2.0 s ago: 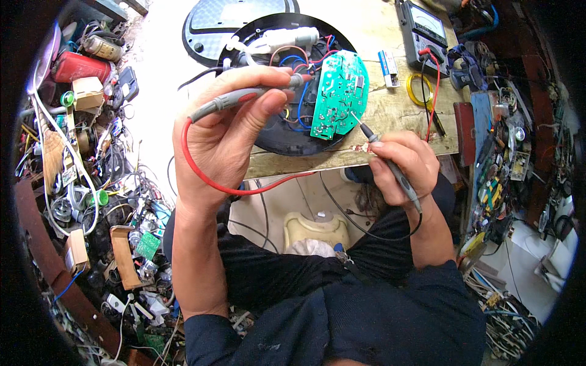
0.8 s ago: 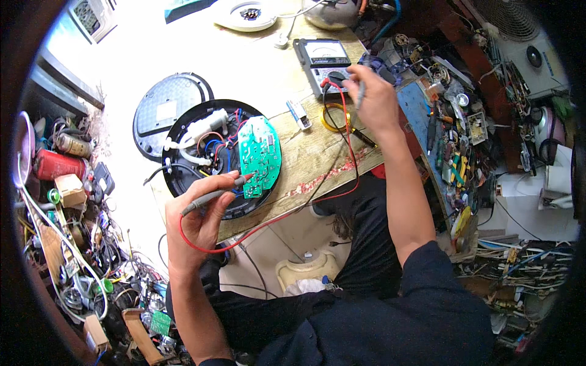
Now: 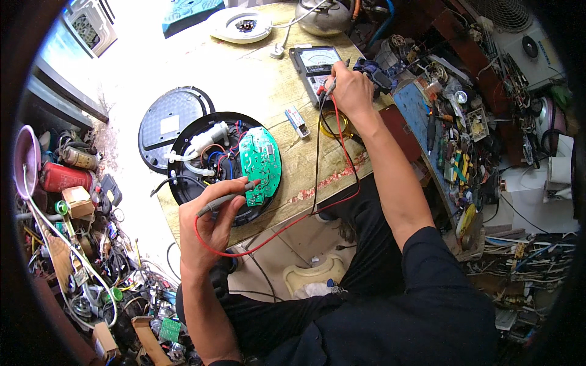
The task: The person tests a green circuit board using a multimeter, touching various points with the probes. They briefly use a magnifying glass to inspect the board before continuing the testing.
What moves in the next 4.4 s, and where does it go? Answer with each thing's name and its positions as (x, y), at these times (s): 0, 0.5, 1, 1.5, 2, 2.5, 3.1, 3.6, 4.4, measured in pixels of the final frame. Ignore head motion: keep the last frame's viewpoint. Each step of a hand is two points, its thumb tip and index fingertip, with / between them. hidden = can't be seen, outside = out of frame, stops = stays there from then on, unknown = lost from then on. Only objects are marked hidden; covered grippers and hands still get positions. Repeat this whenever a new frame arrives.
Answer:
grey multimeter probe with red lead: (227, 198) (232, 197) (235, 194) (230, 194) (220, 196) (225, 194) (220, 196) (213, 194) (219, 197)
grey multimeter probe with black lead: (334, 82) (350, 87) (344, 83) (368, 81) (376, 84) (341, 84) (349, 81) (340, 86) (387, 126)
left hand: (240, 199)/(242, 184) (243, 199)/(244, 185) (247, 196)/(248, 182) (241, 194)/(241, 182) (234, 194)/(232, 183) (237, 193)/(237, 182) (235, 194)/(232, 182) (223, 191)/(224, 181) (235, 197)/(232, 187)
right hand: (325, 77)/(334, 74) (335, 92)/(331, 80) (326, 89)/(334, 81) (346, 76)/(353, 72) (357, 78)/(363, 72) (324, 88)/(330, 77) (331, 77)/(337, 71) (327, 83)/(334, 75) (381, 123)/(359, 73)

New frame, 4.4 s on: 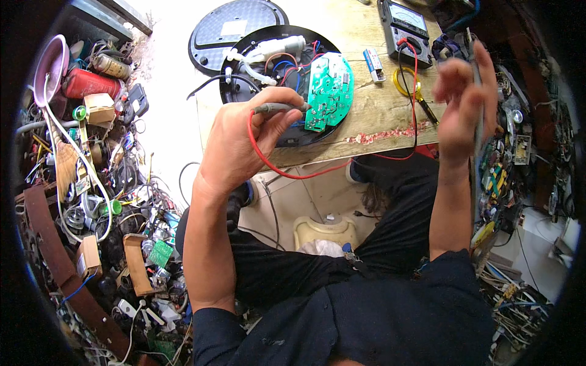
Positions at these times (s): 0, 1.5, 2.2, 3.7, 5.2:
grey multimeter probe with red lead: (278, 108) (289, 120) (292, 122) (307, 128) (304, 132)
grey multimeter probe with black lead: (478, 99) (379, 154) (381, 157) (379, 160) (368, 160)
left hand: (298, 114)/(298, 101) (307, 127)/(306, 110) (296, 126)/(304, 111) (311, 130)/(318, 115) (310, 132)/(319, 117)
right hand: (478, 92)/(463, 42) (361, 154)/(363, 137) (362, 155)/(363, 137) (357, 157)/(363, 145) (347, 153)/(349, 145)

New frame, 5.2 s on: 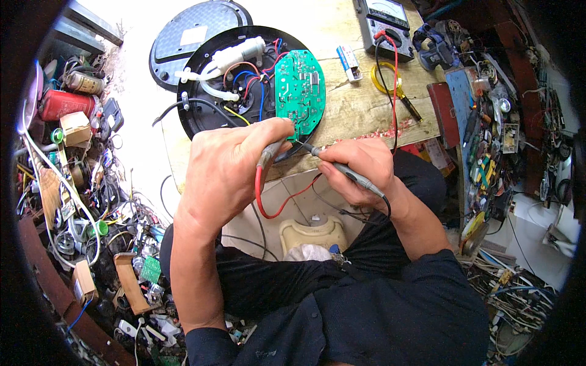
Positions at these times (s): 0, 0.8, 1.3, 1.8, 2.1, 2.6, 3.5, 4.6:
grey multimeter probe with red lead: (273, 148) (275, 144) (274, 143) (273, 140) (274, 140) (275, 141) (270, 138) (280, 124)
grey multimeter probe with black lead: (346, 171) (350, 160) (353, 158) (353, 157) (352, 156) (349, 155) (351, 150) (354, 132)
left hand: (280, 147)/(288, 130) (285, 144)/(288, 127) (281, 144)/(288, 128) (283, 141)/(288, 125) (282, 141)/(288, 125) (283, 142)/(288, 126) (280, 140)/(285, 126) (285, 133)/(285, 120)
right hand: (324, 164)/(325, 157) (328, 157)/(333, 142) (330, 150)/(337, 143) (329, 149)/(336, 143) (328, 148)/(334, 142) (326, 148)/(332, 141) (326, 148)/(327, 136) (324, 131)/(327, 124)

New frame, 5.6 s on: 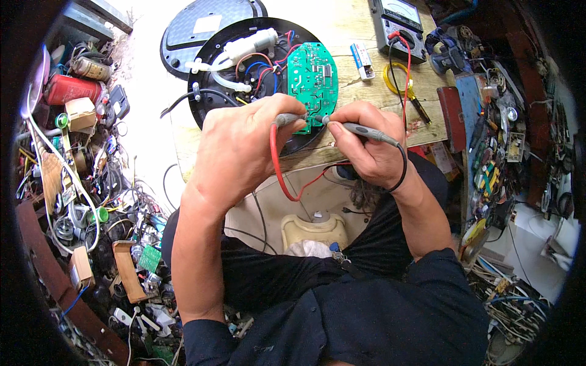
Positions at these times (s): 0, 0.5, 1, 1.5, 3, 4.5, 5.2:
grey multimeter probe with red lead: (287, 119) (298, 128) (286, 125) (285, 122) (294, 116) stops
grey multimeter probe with black lead: (361, 130) (357, 132) (357, 132) (356, 132) (350, 162) (323, 170) (353, 160)
right hand: (332, 128)/(335, 122) (330, 131)/(335, 124) (331, 130)/(335, 122) (330, 131)/(333, 123) (325, 146)/(328, 139) (316, 156)/(315, 145) (331, 147)/(336, 137)

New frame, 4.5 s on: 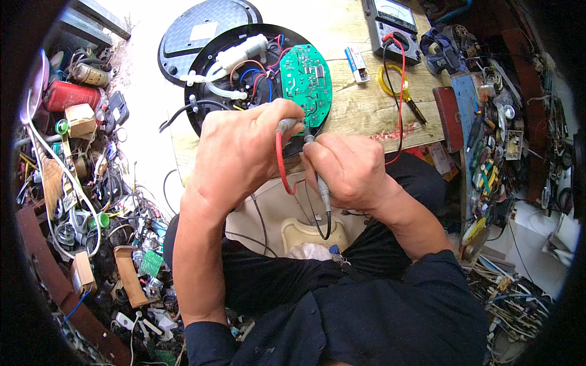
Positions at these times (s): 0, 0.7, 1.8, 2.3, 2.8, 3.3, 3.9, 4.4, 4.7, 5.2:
grey multimeter probe with black lead: (319, 174) (349, 163) (348, 160) (350, 153) (353, 150) (356, 152) stops
right hand: (312, 159)/(310, 149) (326, 151)/(331, 140) (324, 148)/(328, 139) (326, 146)/(328, 135) (329, 144)/(330, 134) stops

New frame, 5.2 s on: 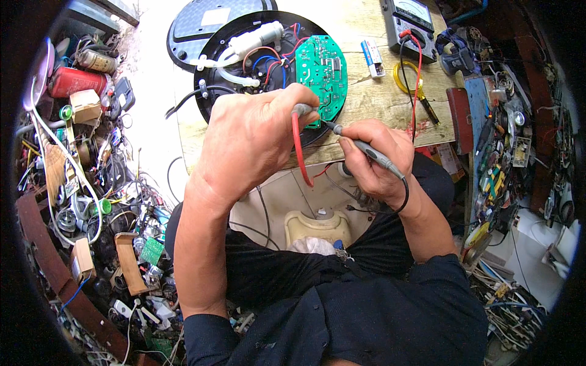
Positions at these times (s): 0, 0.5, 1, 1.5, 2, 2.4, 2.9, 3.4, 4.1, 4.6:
grey multimeter probe with red lead: (303, 109) (302, 110) (298, 112) (300, 109) (307, 104) (304, 99) (299, 98) stops

